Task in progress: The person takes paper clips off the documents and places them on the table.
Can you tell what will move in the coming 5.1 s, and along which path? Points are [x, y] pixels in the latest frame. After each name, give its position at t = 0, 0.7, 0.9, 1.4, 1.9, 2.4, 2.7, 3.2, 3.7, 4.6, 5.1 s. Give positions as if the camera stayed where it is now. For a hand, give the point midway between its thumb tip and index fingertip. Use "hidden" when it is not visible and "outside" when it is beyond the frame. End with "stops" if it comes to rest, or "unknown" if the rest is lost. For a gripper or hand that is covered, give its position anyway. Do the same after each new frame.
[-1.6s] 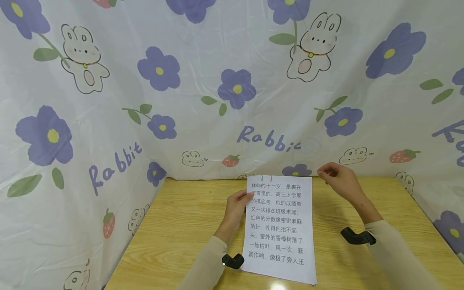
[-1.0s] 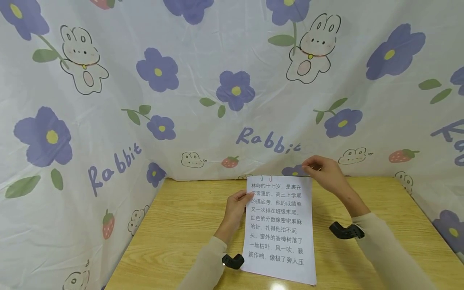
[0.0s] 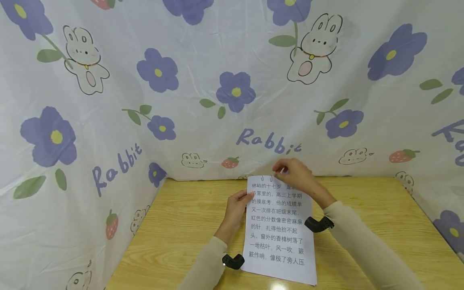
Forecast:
red paper clip: [271, 179] [272, 178] [273, 178] [273, 179] [273, 178] [273, 176] [274, 175] [275, 175] [278, 174] [295, 171] [316, 169]
right hand: [267, 173] [262, 178] [262, 178] [263, 179] [265, 176] [266, 173] [266, 172] [268, 169] [270, 169] [291, 166] [308, 165]

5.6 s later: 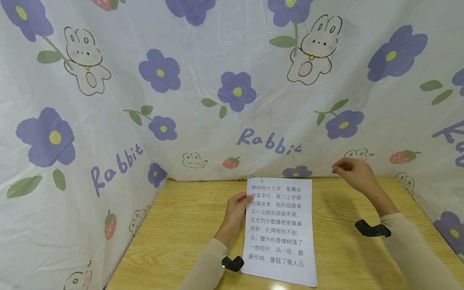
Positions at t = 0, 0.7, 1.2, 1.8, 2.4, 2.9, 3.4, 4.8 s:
red paper clip: [334, 172] [348, 174] [356, 177] [359, 182] [365, 190] [366, 198] stops
right hand: [324, 168] [339, 168] [347, 172] [352, 177] [358, 185] [361, 194] [362, 195] [348, 185]

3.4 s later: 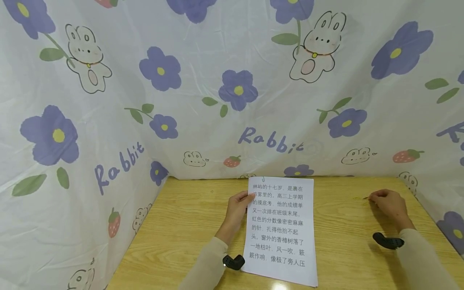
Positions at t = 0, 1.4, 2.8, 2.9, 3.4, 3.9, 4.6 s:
right hand: [364, 195] [350, 184] [294, 166] [289, 166] [269, 170] [257, 177] [253, 177]

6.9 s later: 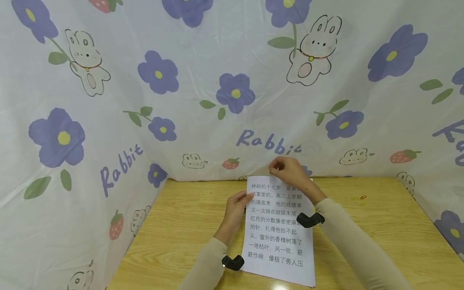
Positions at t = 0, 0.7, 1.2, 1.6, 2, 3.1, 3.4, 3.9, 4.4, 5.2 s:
green paper clip: [270, 173] [284, 167] [304, 165] [318, 167] [330, 169] [356, 175] [363, 178] [369, 181] [370, 185] [376, 198]
right hand: [263, 169] [276, 162] [296, 161] [310, 163] [321, 164] [346, 170] [353, 172] [361, 175] [362, 178] [371, 193]

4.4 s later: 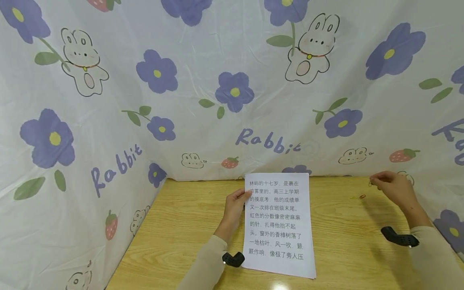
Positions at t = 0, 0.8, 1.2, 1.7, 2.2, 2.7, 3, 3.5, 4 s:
stack of printed documents: [278, 223] [279, 224] [279, 224] [279, 224] [279, 225] [279, 224] [279, 223] [283, 220] [286, 216]
green paper clip: [370, 184] [376, 197] [374, 202] stops
left hand: [245, 188] [246, 189] [246, 189] [246, 189] [246, 189] [247, 189] [246, 189] [249, 188] [251, 201]
right hand: [362, 177] [371, 193] [369, 197] [368, 197] [358, 194] [316, 198] [302, 207] [301, 211] [304, 207]

